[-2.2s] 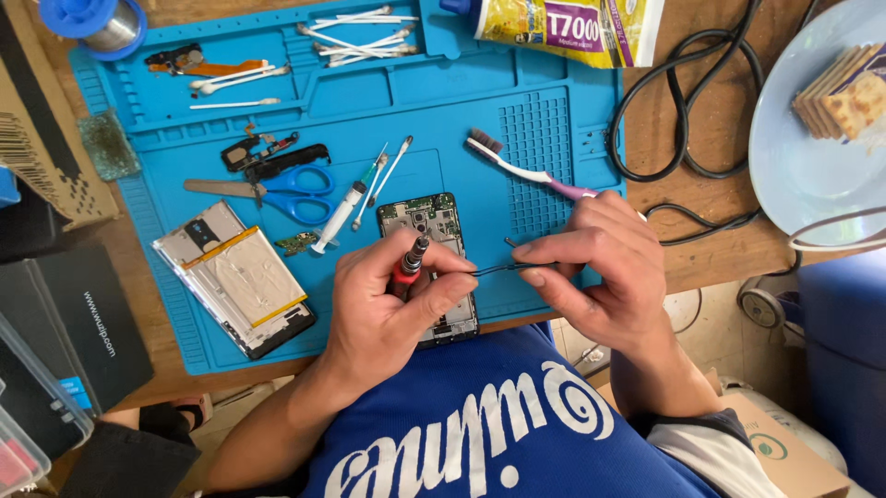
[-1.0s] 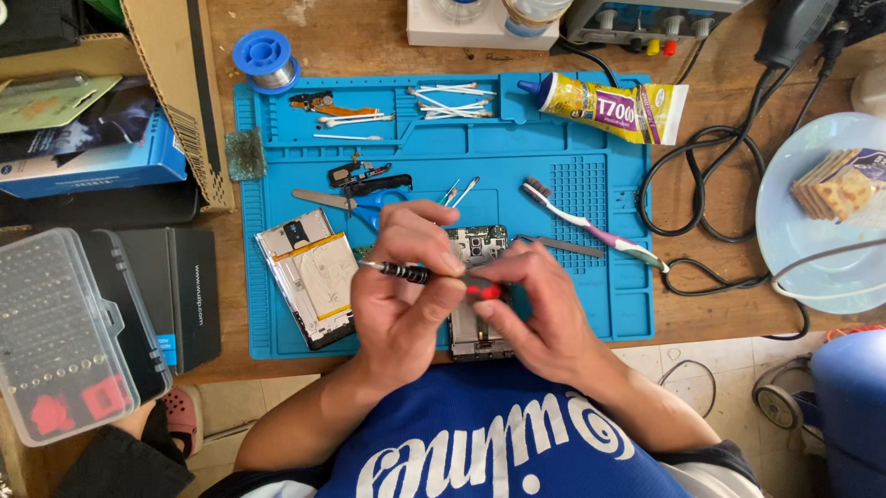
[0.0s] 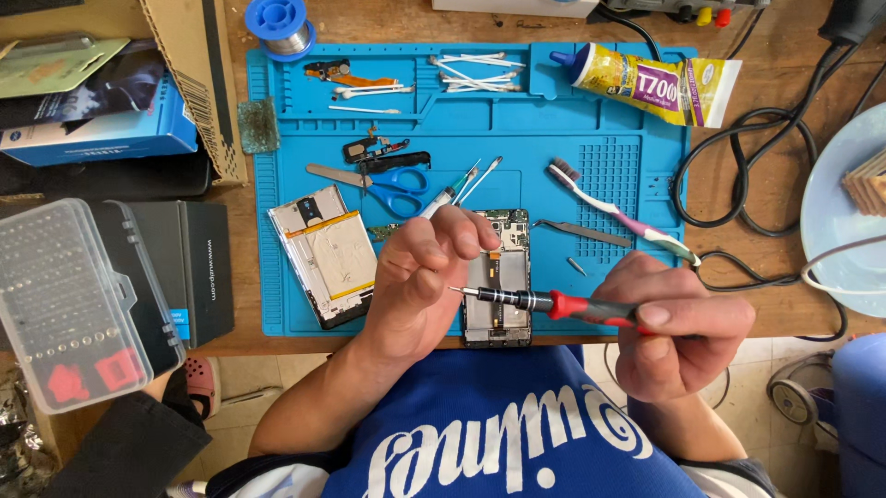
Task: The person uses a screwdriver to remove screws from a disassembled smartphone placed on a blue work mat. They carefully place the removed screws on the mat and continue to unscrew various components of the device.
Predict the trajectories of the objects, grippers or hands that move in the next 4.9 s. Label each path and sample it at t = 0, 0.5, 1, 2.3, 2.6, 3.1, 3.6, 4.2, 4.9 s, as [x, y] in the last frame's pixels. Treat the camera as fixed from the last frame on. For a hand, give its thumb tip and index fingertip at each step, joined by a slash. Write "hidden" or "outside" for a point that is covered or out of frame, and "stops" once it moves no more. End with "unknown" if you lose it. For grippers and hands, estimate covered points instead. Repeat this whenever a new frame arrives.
red and black precision screwdriver: [574, 307] [562, 303] [561, 304] [579, 313] [575, 313] [660, 294] [679, 286] [651, 245] [640, 195]
left hand: [432, 276]/[440, 271] [436, 283]/[444, 280] [436, 285]/[442, 279] [444, 308]/[441, 283] [443, 300]/[440, 289] [463, 300]/[454, 262] [520, 276]/[512, 249] [510, 259]/[513, 240] [513, 253]/[515, 235]
right hand: [655, 339]/[657, 319] [643, 338]/[648, 322] [638, 339]/[641, 324] [664, 340]/[659, 312] [662, 342]/[656, 315] [744, 331]/[750, 305] [711, 343]/[756, 311] [708, 268]/[685, 224] [680, 204]/[743, 164]

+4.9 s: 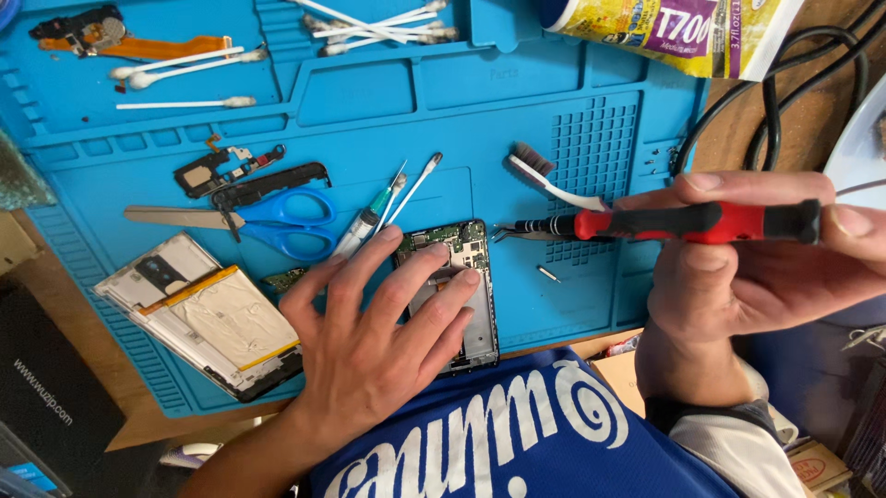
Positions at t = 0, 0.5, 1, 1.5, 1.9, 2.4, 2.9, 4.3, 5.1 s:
red and black precision screwdriver: [651, 224] [641, 203] [633, 206] [668, 236] [668, 295] [669, 309] [697, 321] [655, 366] [646, 355]
left hand: [470, 297]/[471, 271] [469, 292]/[474, 271] [472, 297]/[475, 271] [474, 306]/[472, 277] [506, 335]/[478, 296] [497, 323]/[482, 306] [448, 376]/[435, 355] [438, 404]/[433, 384] [438, 411]/[431, 390]
right hand: [708, 239]/[835, 214] [693, 210]/[809, 178] [675, 217]/[790, 190] [743, 255]/[830, 208] [752, 308]/[835, 274] [760, 317]/[821, 280] [801, 344]/[775, 299] [741, 393]/[779, 365] [660, 384]/[787, 352]

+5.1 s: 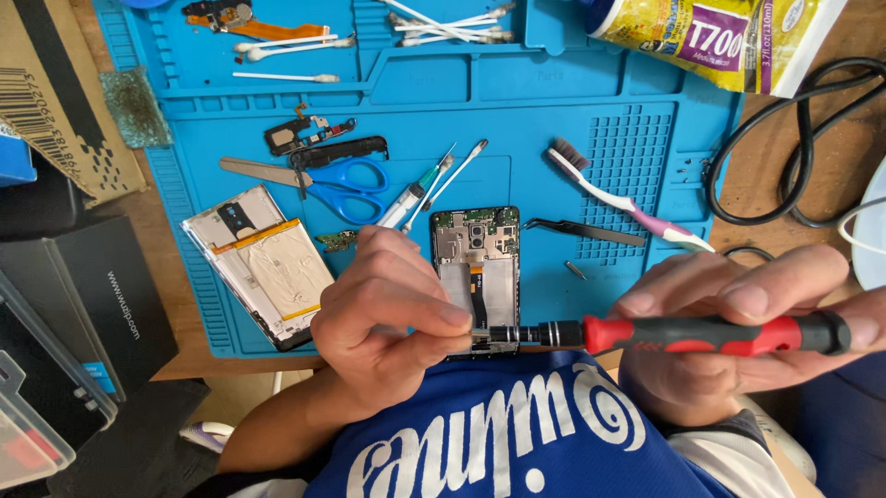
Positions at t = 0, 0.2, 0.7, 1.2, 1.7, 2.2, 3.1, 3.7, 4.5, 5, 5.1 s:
red and black precision screwdriver: [662, 333] [666, 329] [715, 275] [606, 225] [595, 215] [578, 244] [568, 262] [582, 258] [562, 254] [571, 254] [572, 247]
left hand: [462, 334]/[458, 319] [467, 347]/[456, 308] [510, 284]/[504, 255] [505, 272]/[512, 237] [501, 268]/[511, 240] [499, 271]/[510, 241] [495, 279]/[512, 255] [494, 284]/[493, 270] [487, 277]/[485, 274] stops
right hand: [675, 368]/[798, 327] [706, 359]/[829, 314] [746, 308]/[777, 252] [624, 260]/[696, 238] [603, 239]/[680, 212] [600, 276]/[641, 267] [581, 268]/[639, 275] [579, 270]/[659, 274] [547, 265]/[624, 270] [544, 262]/[625, 266] [543, 255]/[636, 261]

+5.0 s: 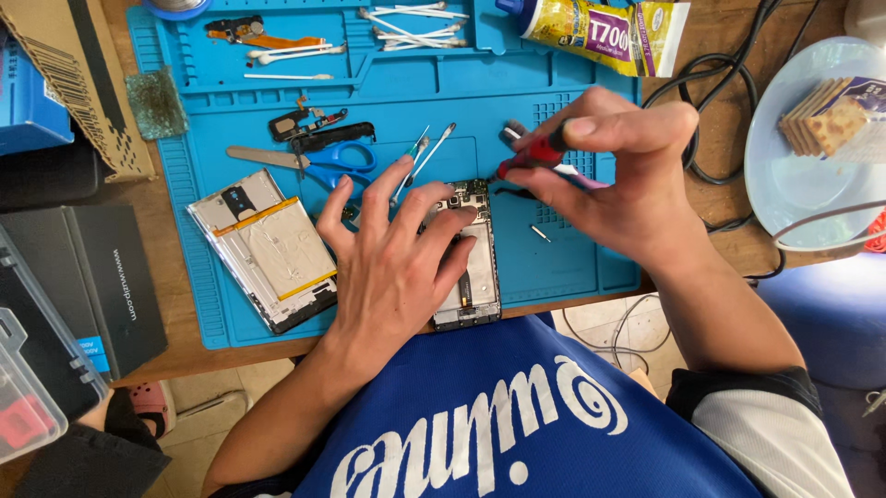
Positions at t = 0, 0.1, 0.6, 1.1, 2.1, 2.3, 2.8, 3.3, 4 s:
right hand: [515, 181]/[571, 130] [514, 174]/[577, 119] [519, 186]/[562, 146] [506, 178]/[589, 135] [512, 183]/[595, 141] [525, 175]/[596, 146] [515, 180]/[592, 132] [528, 173]/[582, 134] [525, 166]/[591, 126]

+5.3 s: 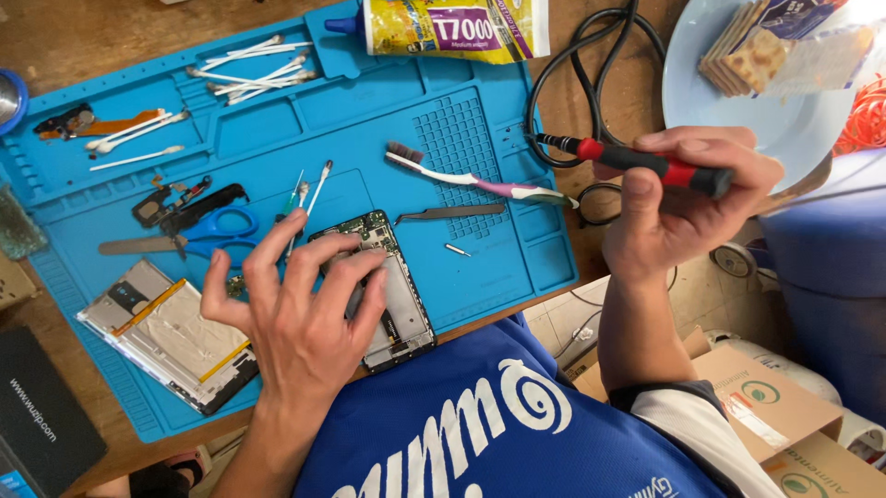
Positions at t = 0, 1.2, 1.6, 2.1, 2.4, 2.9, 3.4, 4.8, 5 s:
red and black precision screwdriver: [630, 159] [547, 257] [531, 267] [623, 164] [603, 156] [608, 156] [607, 153] [616, 150] [614, 148]
left hand: [378, 254]/[377, 266] [398, 322]/[398, 285] [390, 324]/[395, 318] [400, 300]/[399, 306] stops
right hand: [649, 172]/[698, 159] [611, 253]/[615, 213] [589, 259]/[599, 220] [647, 174]/[691, 161] [624, 165]/[669, 150] [639, 165]/[678, 144] [634, 156]/[674, 138] [650, 146]/[681, 133] [653, 147]/[684, 132]

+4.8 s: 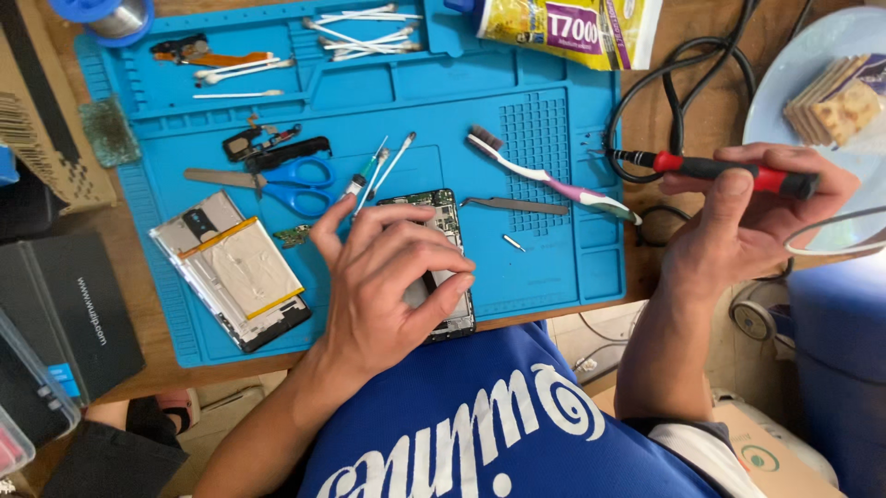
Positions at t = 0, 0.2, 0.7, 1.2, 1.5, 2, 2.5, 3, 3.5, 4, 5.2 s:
red and black precision screwdriver: [706, 169] [704, 167] [726, 167] [707, 165] [701, 162] [710, 163] [702, 163] [710, 162] stops
right hand: [747, 169]/[778, 163] [750, 171]/[781, 162] [778, 175]/[809, 164] [751, 169]/[781, 161] [742, 168]/[773, 160] [756, 165]/[786, 158] [747, 167]/[776, 158] [756, 165]/[788, 158] [758, 165]/[783, 157] [771, 169]/[784, 161] [753, 171]/[785, 159]

